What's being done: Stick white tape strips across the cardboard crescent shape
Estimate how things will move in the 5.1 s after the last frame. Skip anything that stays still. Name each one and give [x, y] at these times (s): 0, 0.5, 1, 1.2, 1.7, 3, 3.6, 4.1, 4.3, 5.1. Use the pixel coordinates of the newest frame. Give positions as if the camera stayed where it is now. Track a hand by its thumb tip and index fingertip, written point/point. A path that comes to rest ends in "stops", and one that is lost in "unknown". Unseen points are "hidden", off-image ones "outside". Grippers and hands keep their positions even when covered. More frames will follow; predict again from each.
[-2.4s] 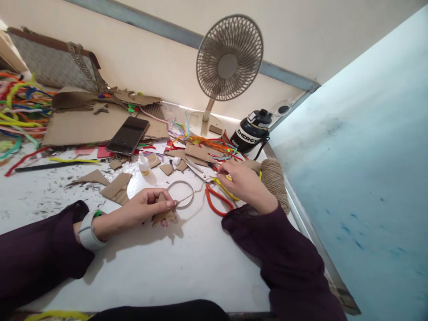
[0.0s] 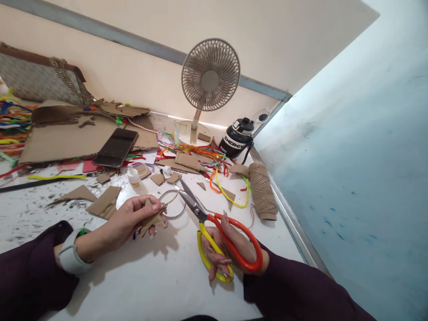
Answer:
cardboard star with twine: [152, 218] [151, 218] [152, 221] [153, 220] [154, 228] [143, 238] [148, 241] [148, 235] [148, 237] [157, 222]
red and yellow scissors: [226, 237] [215, 229] [215, 230] [215, 228] [208, 198] stops
left hand: [163, 204]/[161, 211] [163, 204]/[160, 208] [163, 205]/[160, 210] [164, 204]/[160, 210] [165, 209]/[164, 220] [160, 240]/[165, 238] [161, 242]/[167, 238] [161, 241]/[165, 237] [156, 232]/[154, 249] [157, 225]/[162, 225]

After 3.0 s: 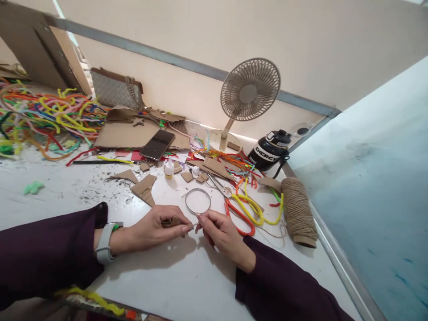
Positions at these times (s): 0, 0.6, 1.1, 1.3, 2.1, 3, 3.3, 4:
cardboard star with twine: [174, 223] [179, 227] [180, 223] [180, 223] [188, 213] [192, 222] [183, 211] hidden
left hand: [189, 228]/[192, 230] [188, 231]/[193, 230] [189, 230]/[192, 228] [187, 220]/[181, 237] [188, 213]/[190, 217] [175, 215]/[194, 215] [161, 208]/[183, 208] unknown
right hand: [199, 215]/[199, 230] [202, 217]/[199, 230] [204, 215]/[201, 228] [205, 210]/[203, 226] [204, 216]/[202, 222] [198, 221]/[199, 197] [227, 204]/[230, 176] [270, 187]/[266, 183]

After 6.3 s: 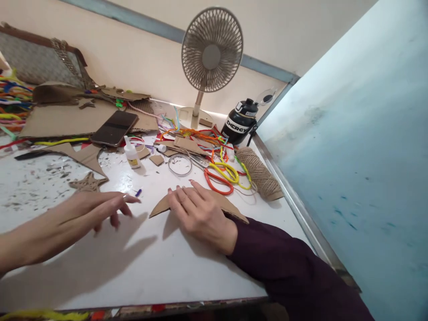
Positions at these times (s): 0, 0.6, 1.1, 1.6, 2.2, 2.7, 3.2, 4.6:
cardboard crescent: [195, 200] [176, 193] [170, 203] [178, 201] stops
black smartphone: [115, 128] [115, 128] [115, 128] [115, 128] [115, 128] [121, 121] hidden [168, 147]
right hand: [178, 206]/[170, 195] [189, 208]/[190, 180] [183, 217]/[183, 189] [184, 176]/[187, 167] [180, 175]/[183, 175] [179, 167]/[182, 168] [167, 125]/[170, 130] [190, 113]/[145, 113]

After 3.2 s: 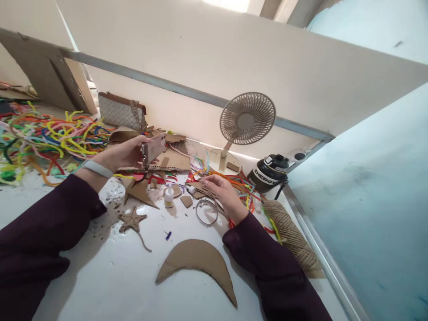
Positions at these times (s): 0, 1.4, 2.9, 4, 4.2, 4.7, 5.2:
black smartphone: hidden [209, 215] [198, 223] stops
right hand: [203, 180]/[203, 181] [237, 209]/[195, 186] [201, 271]/[204, 214] [185, 276]/[193, 217] [183, 282]/[190, 221] [181, 292]/[190, 226] [194, 267]/[203, 213]

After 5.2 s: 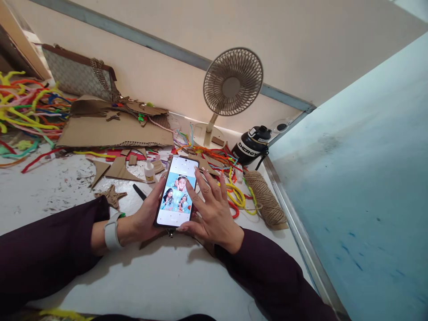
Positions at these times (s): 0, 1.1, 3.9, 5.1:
cardboard crescent: [199, 239] [199, 239] [199, 239] [174, 212]
black smartphone: [177, 193] [175, 188] [116, 137] [116, 137]
right hand: [175, 231]/[185, 183] [179, 243]/[189, 186] [183, 224]/[179, 199] [186, 223]/[182, 196]

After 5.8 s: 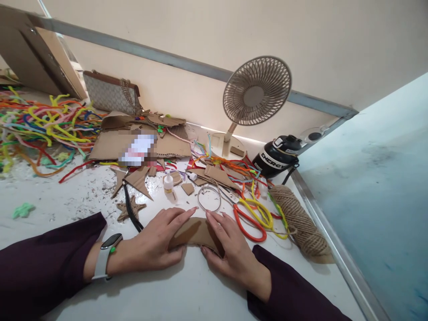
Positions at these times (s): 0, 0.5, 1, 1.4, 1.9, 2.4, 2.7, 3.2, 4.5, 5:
cardboard crescent: [195, 232] [198, 227] [200, 221] [197, 236] [198, 243] [203, 244] stops
thin white tape roll: [209, 198] [209, 198] [209, 198] [209, 198] [209, 198] [215, 202] [221, 211] [208, 247] [190, 267] [217, 272]
left hand: [179, 244]/[197, 210] [184, 241]/[190, 202] [183, 233]/[186, 197] [186, 252]/[192, 216] [186, 255]/[192, 225] [189, 239]/[195, 212] [188, 232]/[188, 224] [184, 258]/[184, 256] [184, 237]/[188, 250] [185, 233]/[190, 247]
right hand: [207, 245]/[207, 212] [209, 241]/[212, 209] [210, 239]/[215, 203] [207, 256]/[204, 222] [206, 264]/[204, 225] [215, 210]/[214, 211] [218, 222]/[216, 222] [203, 265]/[197, 264] [195, 266]/[195, 261] [203, 253]/[198, 251]

